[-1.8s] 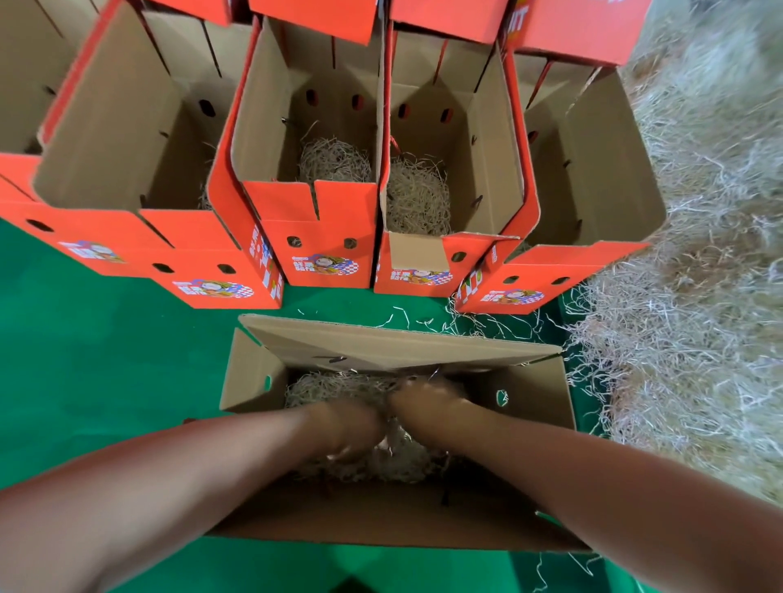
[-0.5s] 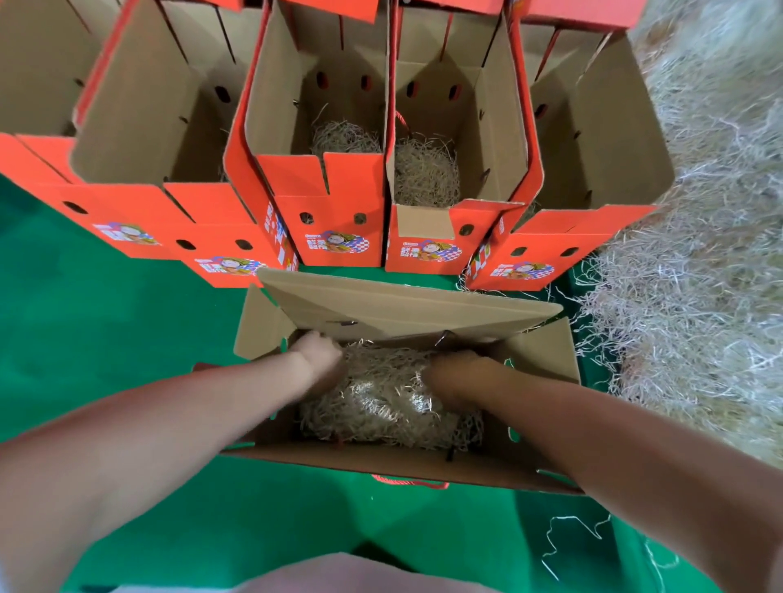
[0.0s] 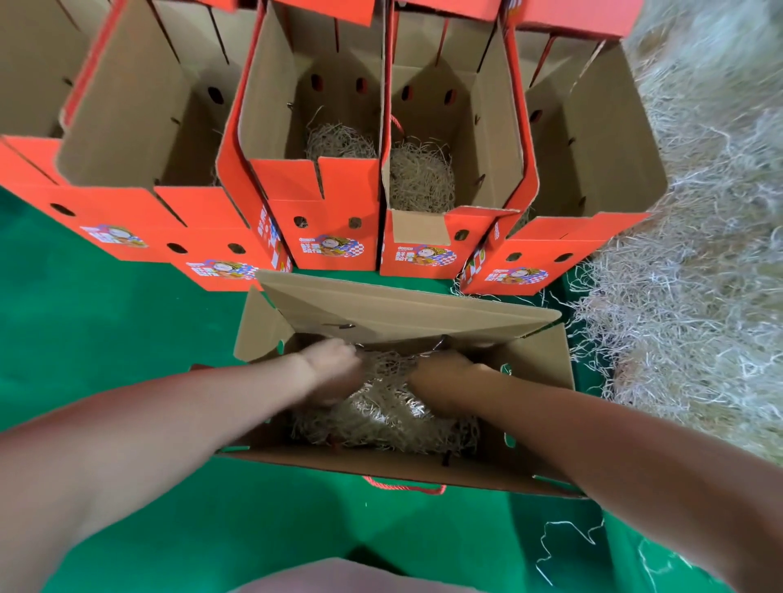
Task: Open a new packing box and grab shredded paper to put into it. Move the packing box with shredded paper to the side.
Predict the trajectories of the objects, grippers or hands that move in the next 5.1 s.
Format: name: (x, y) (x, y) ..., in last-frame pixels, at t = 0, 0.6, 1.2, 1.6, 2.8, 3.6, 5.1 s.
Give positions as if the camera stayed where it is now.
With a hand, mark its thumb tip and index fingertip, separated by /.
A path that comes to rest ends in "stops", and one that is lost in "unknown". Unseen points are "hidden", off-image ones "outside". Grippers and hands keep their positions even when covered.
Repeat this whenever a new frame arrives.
red cardboard packing box: (389, 394) (394, 382) (393, 412) (232, 419) outside outside outside
clump of shredded paper: (382, 403) (384, 408) (388, 414) (271, 399) outside outside hidden
red cardboard packing box: hidden hidden outside outside outside outside (278, 362)
left hand: (347, 379)/(346, 381) (352, 374)/(335, 375) (299, 368)/(275, 401) (166, 400)/outside outside outside (29, 263)/(30, 174)
right hand: (432, 389)/(424, 388) (405, 364)/(385, 358) (460, 303)/(478, 308) (312, 285)/(327, 301) outside outside (253, 296)/(249, 300)

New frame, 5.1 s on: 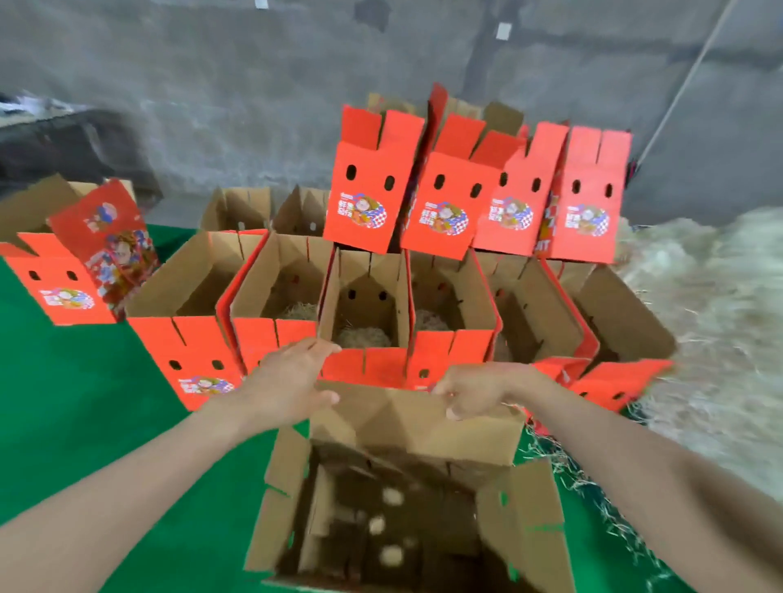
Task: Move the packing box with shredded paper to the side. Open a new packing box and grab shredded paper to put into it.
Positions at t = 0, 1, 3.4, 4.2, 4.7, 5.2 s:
red cardboard packing box: (410, 495) (484, 493) hidden (647, 425) stops
clump of shredded paper: hidden hidden outside hidden hidden (760, 314)
left hand: (338, 390)/(341, 341) (513, 416)/(517, 409) unknown
right hand: (451, 414)/(443, 419) (621, 422)/(627, 437) outside outside outside outside

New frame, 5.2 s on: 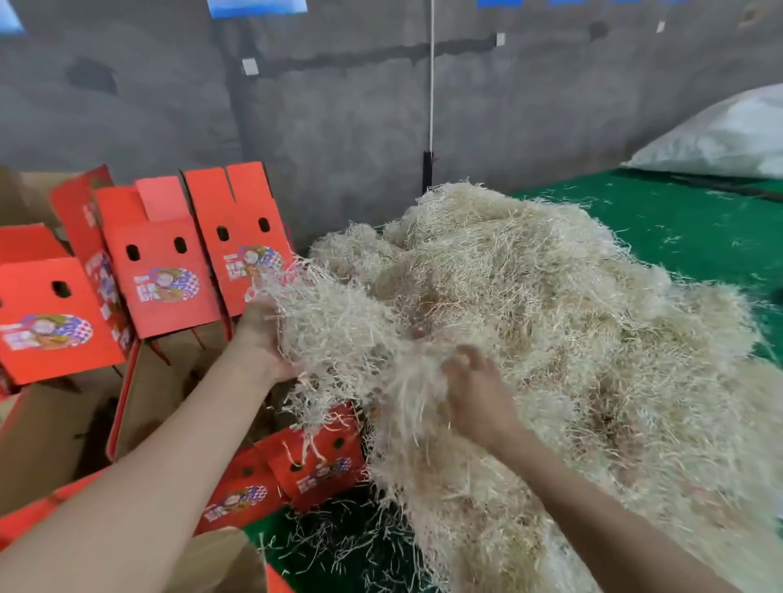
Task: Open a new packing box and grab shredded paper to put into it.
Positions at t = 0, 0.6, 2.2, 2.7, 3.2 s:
clump of shredded paper: (336, 342) (395, 271) hidden (401, 344) (354, 289)
left hand: (301, 286)/(314, 305) (444, 317)/(445, 314) unknown
right hand: (449, 381)/(440, 356) (435, 284)/(422, 268) (442, 319)/(433, 281) (500, 368)/(510, 385) (432, 350)/(446, 333)

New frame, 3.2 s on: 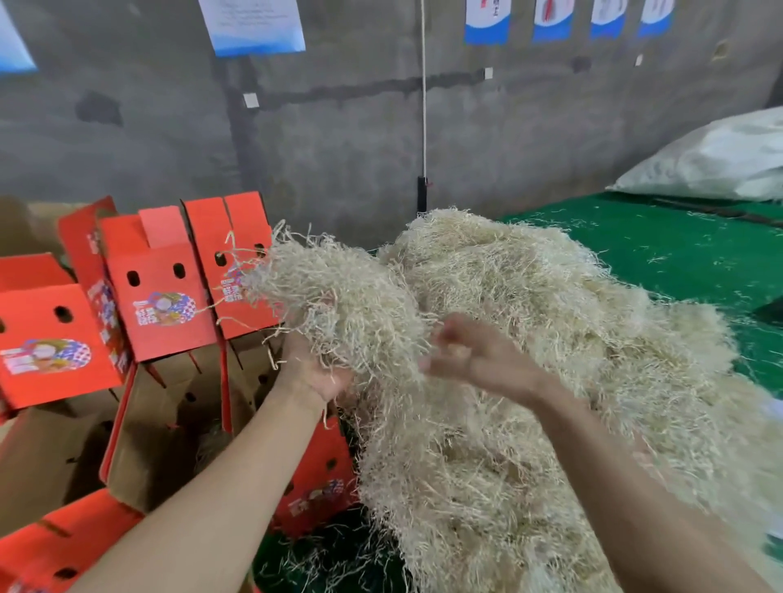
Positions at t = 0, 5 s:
clump of shredded paper: (343, 312) (386, 370)
left hand: (313, 308)/(350, 305) (383, 380)/(376, 373)
right hand: (413, 368)/(427, 352) (450, 324)/(432, 325)

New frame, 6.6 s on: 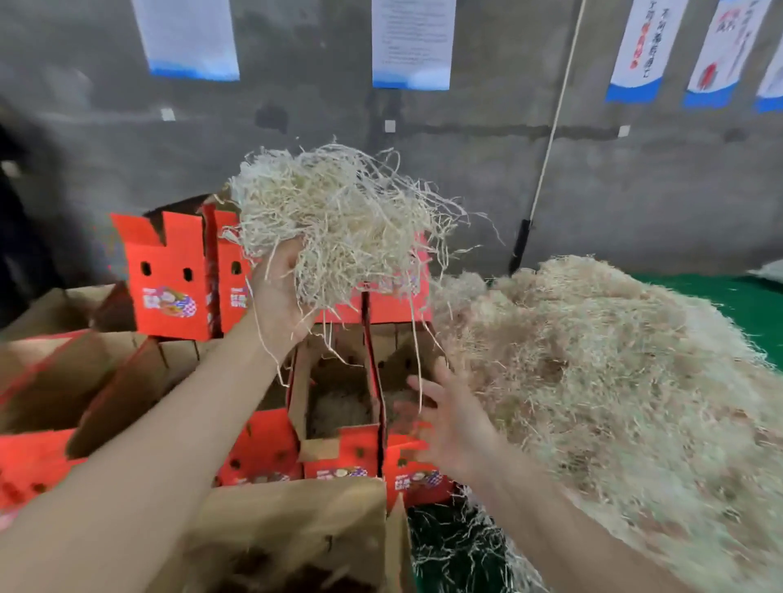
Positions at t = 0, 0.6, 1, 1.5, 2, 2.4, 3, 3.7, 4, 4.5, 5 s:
clump of shredded paper: hidden (260, 489) (273, 559) (276, 567) (260, 575) (253, 591) (264, 589) (267, 581) (256, 590) (255, 576) (275, 571)
right hand: (436, 359)/(400, 382) (299, 450)/(298, 437) (335, 569)/(333, 560) (251, 582)/(299, 520) (279, 526)/(285, 515) (297, 546)/(301, 554) (283, 543)/(309, 544) (311, 567)/(324, 511) (267, 565)/(278, 533) (253, 569)/(304, 526) (266, 528)/(321, 500)

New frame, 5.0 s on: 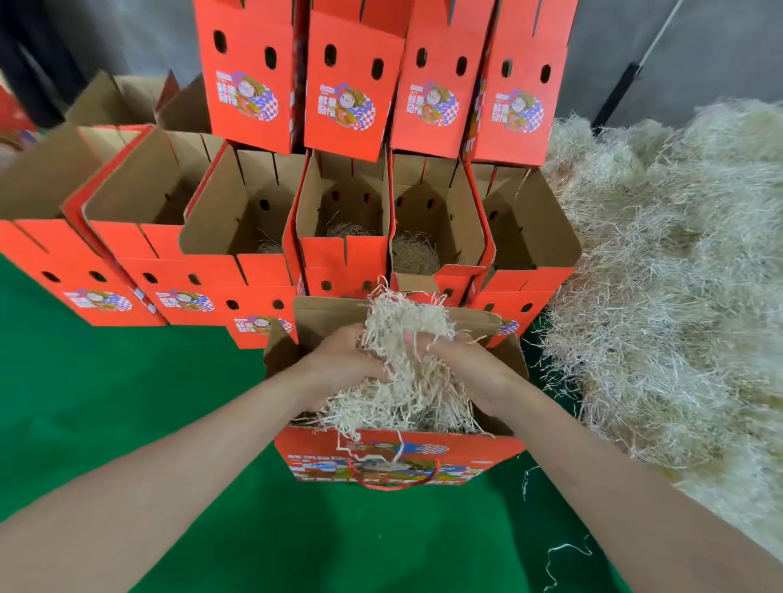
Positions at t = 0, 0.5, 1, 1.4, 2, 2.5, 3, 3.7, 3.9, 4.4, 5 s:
clump of shredded paper: (401, 373) (406, 367) (393, 360) (390, 362) (392, 362) (397, 369) (385, 368) (397, 376) (378, 365) (392, 368) (384, 412)
left hand: (393, 374)/(401, 344) (394, 372)/(376, 330) (349, 346)/(344, 322) (342, 344)/(309, 306) (352, 362)/(350, 322) (352, 382)/(352, 336) (362, 322)/(354, 321) (407, 396)/(405, 357) (365, 359)/(351, 340) (393, 388)/(388, 340) (340, 395)/(330, 393)
right hand: (400, 337)/(430, 325) (426, 358)/(439, 351) (427, 342)/(456, 325) (427, 345)/(439, 320) (422, 375)/(425, 342) (436, 369)/(439, 358) (413, 354)/(420, 340) (396, 343)/(390, 342) (438, 378)/(429, 357) (426, 353)/(426, 337) (456, 402)/(431, 393)

